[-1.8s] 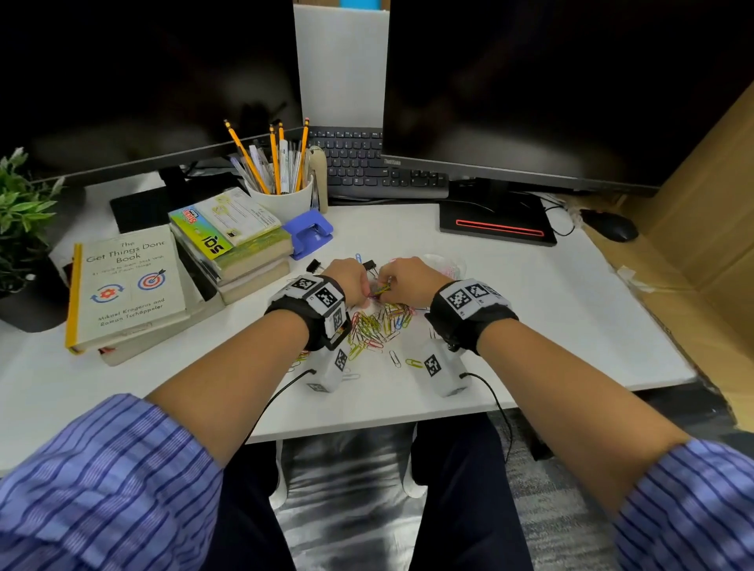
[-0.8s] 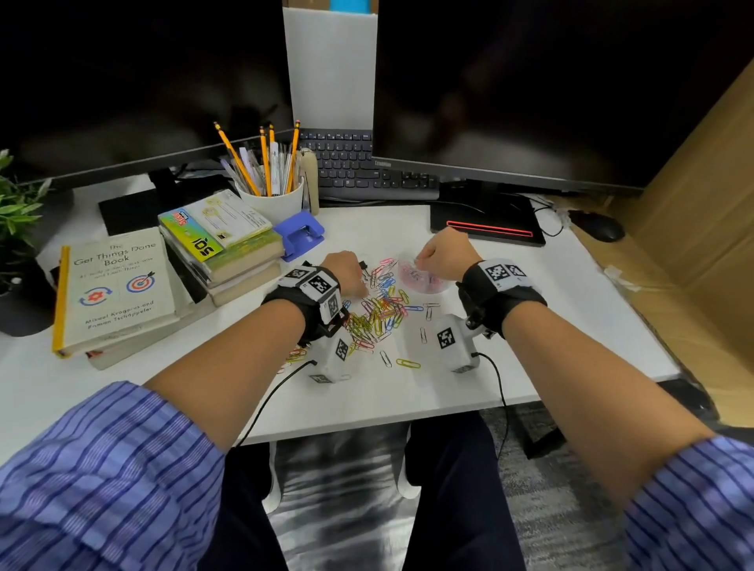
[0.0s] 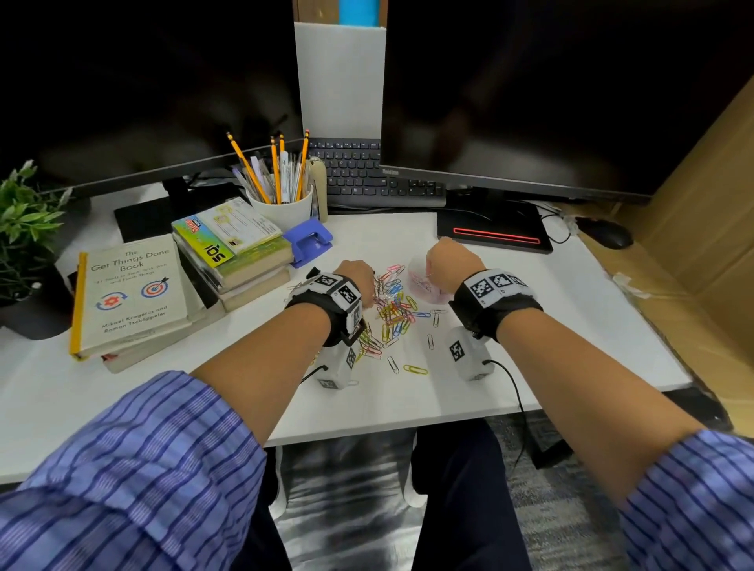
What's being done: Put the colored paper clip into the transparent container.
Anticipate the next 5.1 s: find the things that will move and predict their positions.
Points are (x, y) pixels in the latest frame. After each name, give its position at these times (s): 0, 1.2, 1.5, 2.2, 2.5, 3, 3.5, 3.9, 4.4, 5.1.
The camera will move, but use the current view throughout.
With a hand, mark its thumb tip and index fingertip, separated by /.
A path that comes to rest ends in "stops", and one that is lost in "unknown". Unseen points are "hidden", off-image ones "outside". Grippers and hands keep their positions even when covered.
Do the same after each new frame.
bunch of colored paper clips: hidden (381, 300) (385, 292) (391, 266) (391, 274) (395, 276) (383, 286) (381, 289) (429, 270) (439, 281)
left hand: (368, 304)/(363, 294) (385, 327)/(369, 290) (376, 300)/(371, 291) (387, 266)/(396, 268) (384, 276)/(395, 282) (390, 276)/(398, 285) (374, 281)/(386, 284) (366, 286)/(379, 288) (413, 258)/(424, 256) (421, 270)/(422, 274)
right hand: (435, 268)/(434, 268) (383, 312)/(377, 295) (386, 300)/(383, 300) (439, 259)/(424, 256) (427, 257)/(422, 265) (432, 258)/(417, 250) (387, 317)/(389, 301) (395, 311)/(389, 310) (451, 271)/(448, 272) (454, 281)/(446, 277)

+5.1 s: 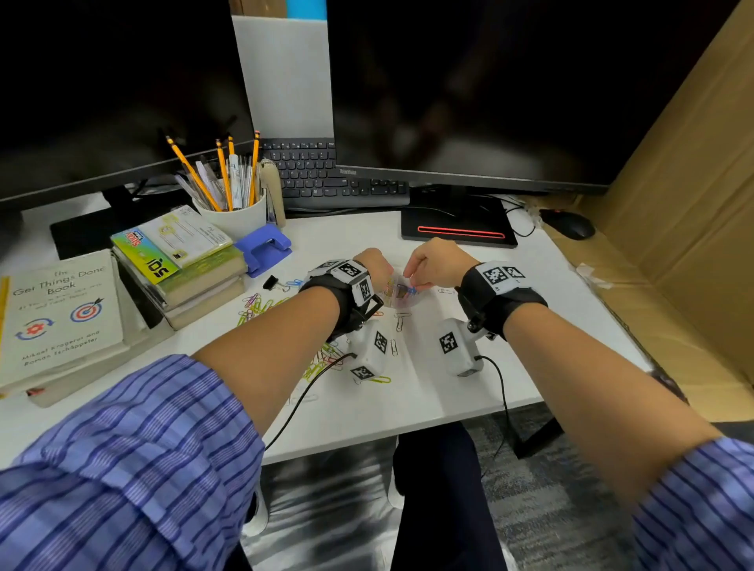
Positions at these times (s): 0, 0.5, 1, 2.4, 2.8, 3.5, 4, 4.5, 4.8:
left hand: (383, 273)/(385, 276) (385, 270)/(383, 275) (405, 267)/(411, 271) (391, 270)/(386, 248) (374, 273)/(394, 257) (369, 268)/(385, 250) (392, 298)/(383, 256) (390, 300)/(387, 269) (363, 265)/(366, 243)
right hand: (417, 283)/(409, 279) (417, 281)/(400, 281) (448, 294)/(455, 291) (394, 276)/(392, 263) (413, 273)/(412, 273) (422, 268)/(402, 253) (406, 277)/(399, 270) (390, 282)/(391, 282) (391, 273)/(388, 269)

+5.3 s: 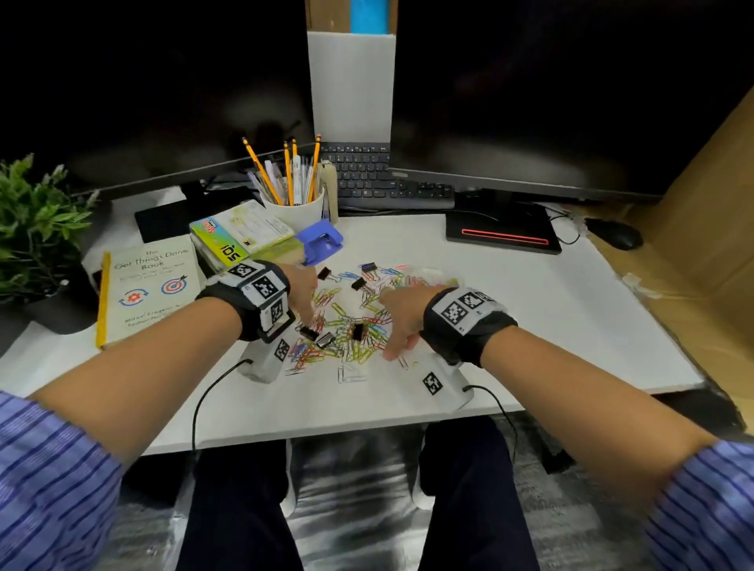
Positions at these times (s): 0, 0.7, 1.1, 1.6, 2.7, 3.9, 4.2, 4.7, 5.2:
bunch of colored paper clips: (348, 326) (338, 306) (350, 299) (372, 283) (418, 277) (432, 288) (432, 288) hidden hidden
left hand: (312, 317)/(310, 281) (329, 317)/(327, 293) (344, 317)/(339, 306) (363, 295)/(361, 290) (383, 303)/(381, 293) (387, 292)/(383, 291) (392, 306)/(385, 286) (370, 301)/(375, 295) (362, 327)/(357, 294)
right hand: (390, 357)/(385, 305) (348, 327)/(341, 292) (354, 309)/(348, 299) (379, 287)/(378, 282) (423, 264)/(420, 267) (451, 276)/(441, 270) (458, 273)/(443, 266) (412, 267)/(397, 264) (368, 327)/(363, 308)

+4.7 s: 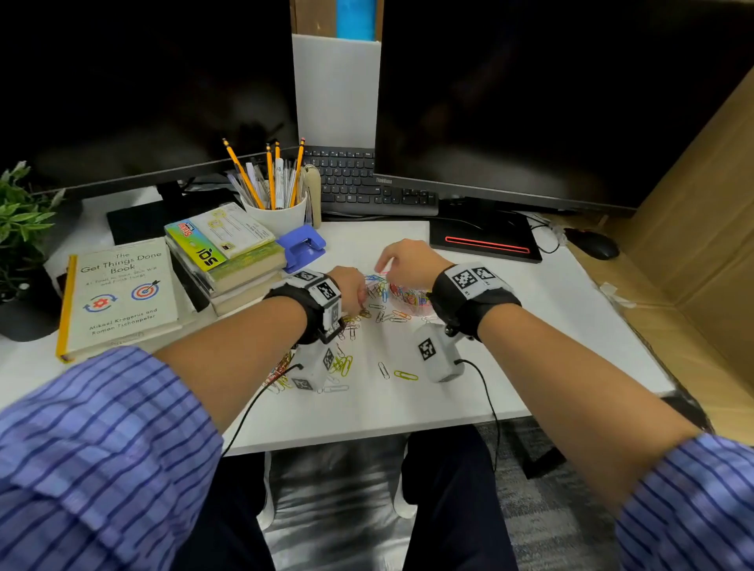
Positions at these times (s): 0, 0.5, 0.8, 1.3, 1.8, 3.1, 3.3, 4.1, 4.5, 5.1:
bunch of colored paper clips: hidden (348, 309) (349, 303) (405, 287) (408, 285) (424, 295) (422, 297) hidden hidden hidden
left hand: (353, 308)/(358, 302) (344, 335)/(339, 300) (349, 323)/(340, 314) (356, 301)/(353, 297) (397, 274)/(396, 269) (414, 289)/(418, 289) (412, 289)/(415, 292) (315, 294)/(306, 283) (319, 315)/(323, 293) (317, 317)/(320, 318)
right hand: (395, 274)/(380, 271) (350, 334)/(345, 315) (355, 314)/(353, 311) (403, 284)/(407, 279) (419, 279)/(432, 281) (435, 296)/(428, 289) (435, 296)/(427, 288) (361, 292)/(363, 278) (372, 304)/(370, 295) (347, 322)/(340, 308)

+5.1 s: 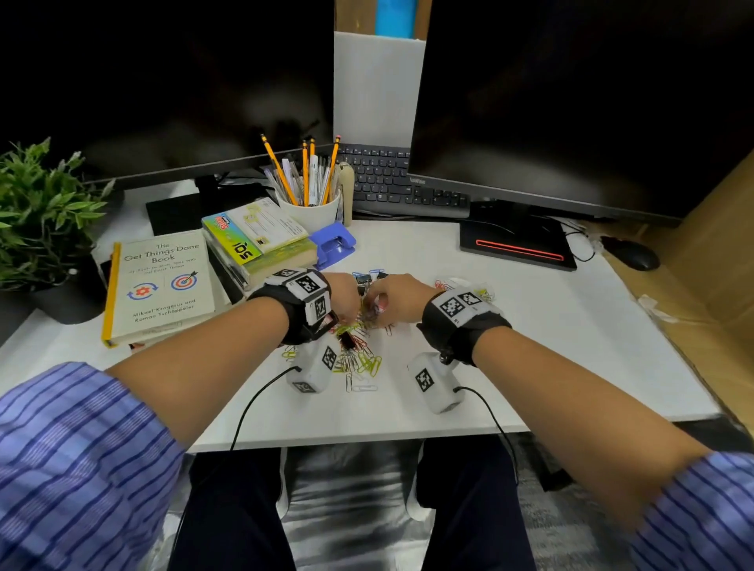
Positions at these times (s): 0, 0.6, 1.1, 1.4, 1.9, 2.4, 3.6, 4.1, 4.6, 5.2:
bunch of colored paper clips: (369, 308) (353, 314) (354, 308) (362, 301) (449, 264) (452, 285) hidden hidden hidden hidden
bunch of colored paper clips: hidden hidden hidden hidden hidden hidden (386, 301) (387, 315) (391, 296) (467, 284)
left hand: (347, 315)/(349, 316) (335, 326)/(330, 303) (350, 328)/(340, 316) (346, 305)/(347, 308) (394, 303)/(392, 296) (403, 289)/(397, 282) (372, 280)/(376, 283) unknown
right hand: (377, 322)/(370, 307) (369, 334)/(360, 302) (352, 318)/(348, 311) (369, 314)/(364, 309) (447, 272)/(445, 270) (453, 280)/(448, 278) (392, 326)/(397, 303) (391, 338)/(382, 312) (400, 309)/(397, 306) (481, 286)/(478, 282)

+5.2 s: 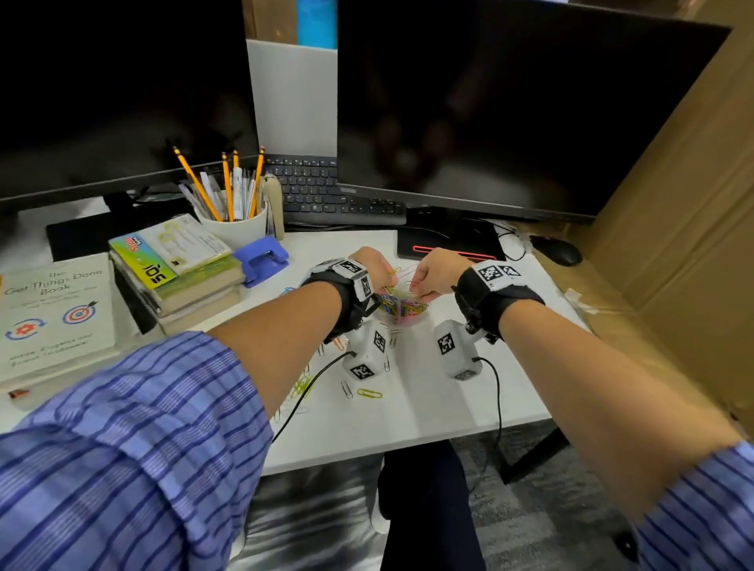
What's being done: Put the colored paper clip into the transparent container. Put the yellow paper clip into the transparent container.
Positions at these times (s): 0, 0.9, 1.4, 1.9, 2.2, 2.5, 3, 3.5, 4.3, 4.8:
bunch of colored paper clips: (398, 292) (406, 292) (414, 296) (413, 296) (413, 293) (407, 305) stops
left hand: (401, 281)/(393, 282) (406, 285)/(397, 284) (416, 286)/(414, 283) (408, 286)/(415, 285) (411, 284)/(417, 282) (418, 283)/(420, 274) (393, 299)/(395, 293) (363, 293)/(363, 282) (245, 402)/(230, 374) (258, 362)/(251, 355)
right hand: (414, 293)/(412, 289) (423, 286)/(413, 283) (423, 286)/(426, 289) (420, 298)/(418, 292) (414, 297)/(413, 289) (424, 298)/(416, 273) (423, 302)/(419, 292) (400, 323)/(389, 316) (285, 417)/(303, 373) (288, 359)/(291, 346)

